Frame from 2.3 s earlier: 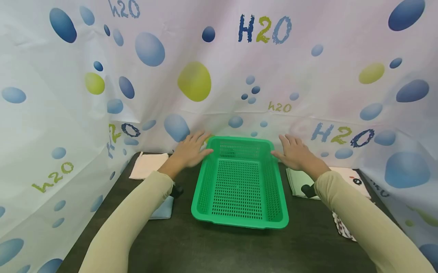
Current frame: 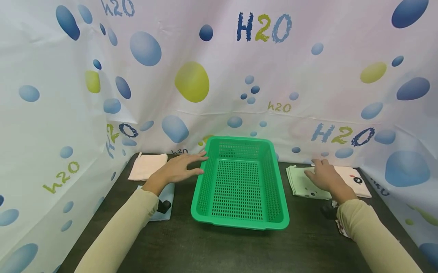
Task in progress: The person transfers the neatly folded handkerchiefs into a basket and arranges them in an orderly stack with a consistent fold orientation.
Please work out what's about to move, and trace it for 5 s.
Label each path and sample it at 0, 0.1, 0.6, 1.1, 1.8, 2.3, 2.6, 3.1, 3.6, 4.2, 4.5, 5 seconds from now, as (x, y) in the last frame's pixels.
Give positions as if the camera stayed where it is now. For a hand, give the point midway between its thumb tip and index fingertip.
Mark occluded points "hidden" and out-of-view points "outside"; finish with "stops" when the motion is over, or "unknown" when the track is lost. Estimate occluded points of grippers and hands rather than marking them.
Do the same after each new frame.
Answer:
light green folded handkerchief with bear face: (307, 183) (307, 183) (307, 183) (307, 183) (303, 182) (303, 182) (303, 182) (303, 181) (304, 180) (304, 176) (307, 172) (310, 167)
right hand: (311, 166) (311, 167) (311, 173) (310, 179) (312, 181) (313, 185) (312, 188) (315, 182) (315, 179) (314, 175) (316, 169) (317, 162)

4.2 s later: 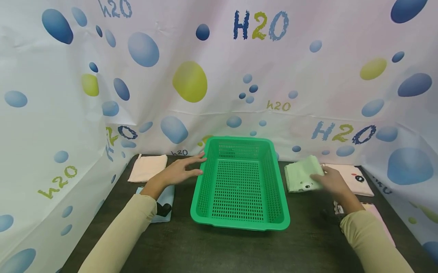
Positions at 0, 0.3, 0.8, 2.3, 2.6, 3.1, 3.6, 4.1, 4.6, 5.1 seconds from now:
light green folded handkerchief with bear face: (305, 175) (307, 171) (310, 166) (308, 149) (305, 145) (295, 144) (285, 146) (278, 147) (273, 147) (266, 144)
right hand: (315, 173) (317, 168) (318, 161) (318, 141) (314, 138) (302, 138) (292, 140) (286, 141) (282, 141) (274, 140)

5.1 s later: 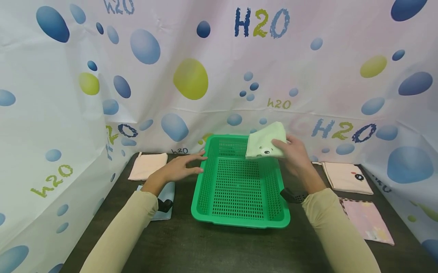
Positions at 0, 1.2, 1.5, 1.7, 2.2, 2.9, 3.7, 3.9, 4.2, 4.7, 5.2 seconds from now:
light green folded handkerchief with bear face: (267, 143) (249, 141) (247, 140) (246, 141) (241, 143) (237, 151) (235, 157) (234, 159) (234, 159) (235, 165) (235, 167)
right hand: (275, 138) (258, 136) (256, 136) (255, 137) (249, 138) (245, 146) (239, 154) (238, 155) (239, 155) (241, 161) (246, 162)

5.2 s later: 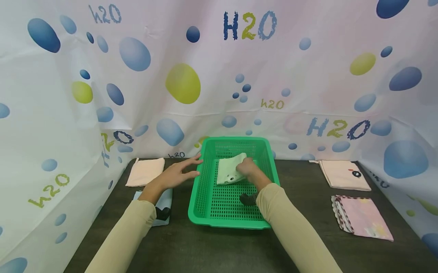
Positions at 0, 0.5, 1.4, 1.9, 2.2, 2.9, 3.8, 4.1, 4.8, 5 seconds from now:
right hand: (242, 164) (237, 167) (232, 160) (228, 154) (227, 151) (237, 146) unknown

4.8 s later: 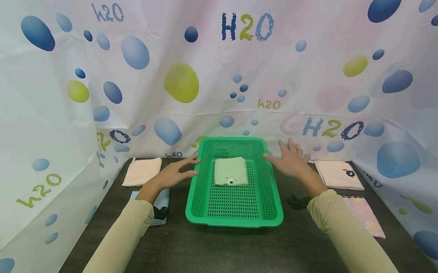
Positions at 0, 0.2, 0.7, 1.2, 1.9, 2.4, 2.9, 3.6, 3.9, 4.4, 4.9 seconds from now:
right hand: (272, 146) (277, 146) (288, 151) (299, 152) (322, 161) (336, 166) (344, 172) (355, 186) (355, 193) unknown

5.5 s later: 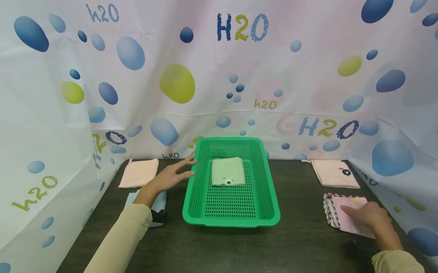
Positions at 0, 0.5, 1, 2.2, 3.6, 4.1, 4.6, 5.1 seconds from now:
pink folded handkerchief with checkered border: (351, 213) hidden hidden (343, 201) (328, 176) (321, 168) (309, 162) (301, 157)

